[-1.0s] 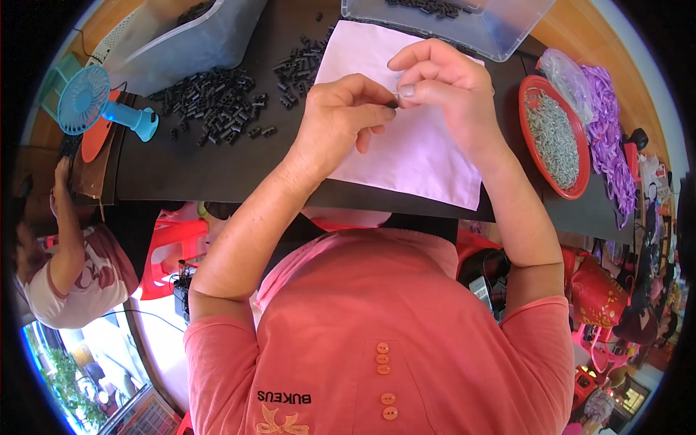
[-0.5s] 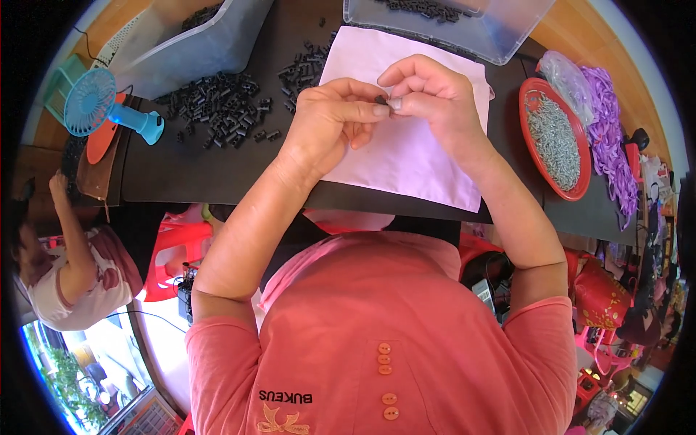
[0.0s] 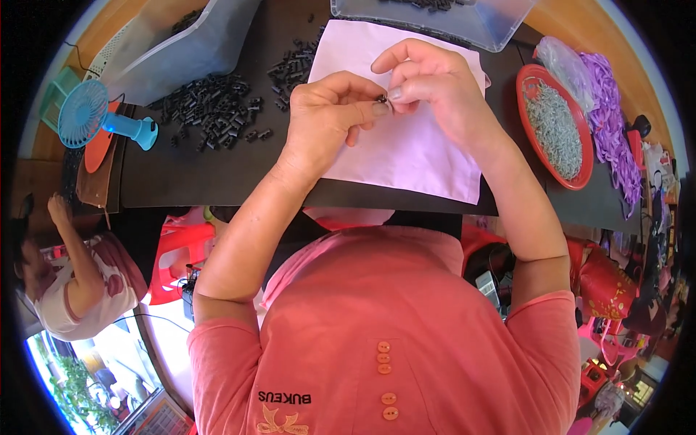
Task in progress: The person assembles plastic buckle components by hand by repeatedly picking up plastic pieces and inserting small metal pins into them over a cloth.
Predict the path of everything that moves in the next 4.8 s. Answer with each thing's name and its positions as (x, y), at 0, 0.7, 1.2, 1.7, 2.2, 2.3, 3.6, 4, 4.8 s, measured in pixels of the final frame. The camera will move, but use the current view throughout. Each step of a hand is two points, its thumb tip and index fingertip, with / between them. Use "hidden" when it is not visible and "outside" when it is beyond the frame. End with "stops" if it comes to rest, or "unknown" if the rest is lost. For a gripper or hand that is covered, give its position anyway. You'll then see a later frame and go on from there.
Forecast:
black plastic buckle housing: (382, 99) (387, 98) (391, 98) (359, 74) (347, 70) (348, 70) (374, 89) (374, 89) (366, 85)
black plastic buckle insert: hidden hidden hidden hidden (372, 109) (371, 109) (377, 86) (378, 84) (370, 77)
left hand: (382, 109)/(380, 99) (371, 96)/(374, 92) (388, 107)/(391, 102) (360, 84)/(361, 78) (345, 76)/(347, 71) (346, 77)/(347, 72) (370, 92)/(372, 90) (370, 91)/(373, 92) (361, 87)/(367, 88)
right hand: (405, 90)/(383, 72) (385, 95)/(381, 86) (309, 14)/(312, 14) (359, 31)/(354, 27) (390, 100)/(385, 94) (387, 104)/(382, 98) (400, 86)/(387, 80) (401, 85)/(380, 79) (382, 94)/(376, 74)

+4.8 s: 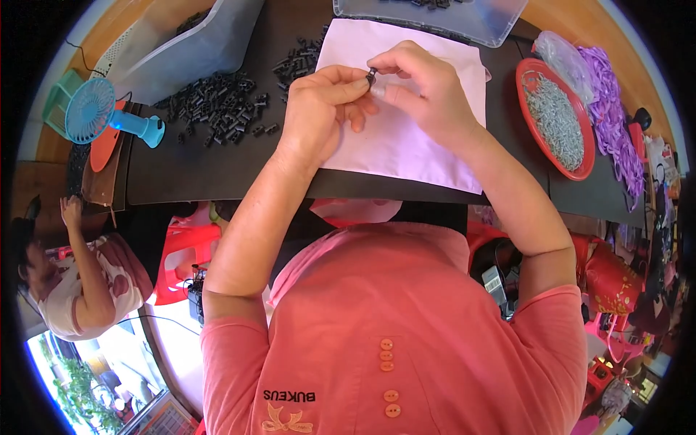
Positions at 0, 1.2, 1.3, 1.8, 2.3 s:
left hand: (365, 81)/(371, 82) (386, 87)/(388, 93) (365, 77)/(367, 81) (206, 3)/(200, 8) (311, 70)/(302, 67)
right hand: (385, 87)/(379, 68) (383, 100)/(394, 87) (375, 104)/(380, 79) (415, 105)/(417, 87) (415, 111)/(412, 89)

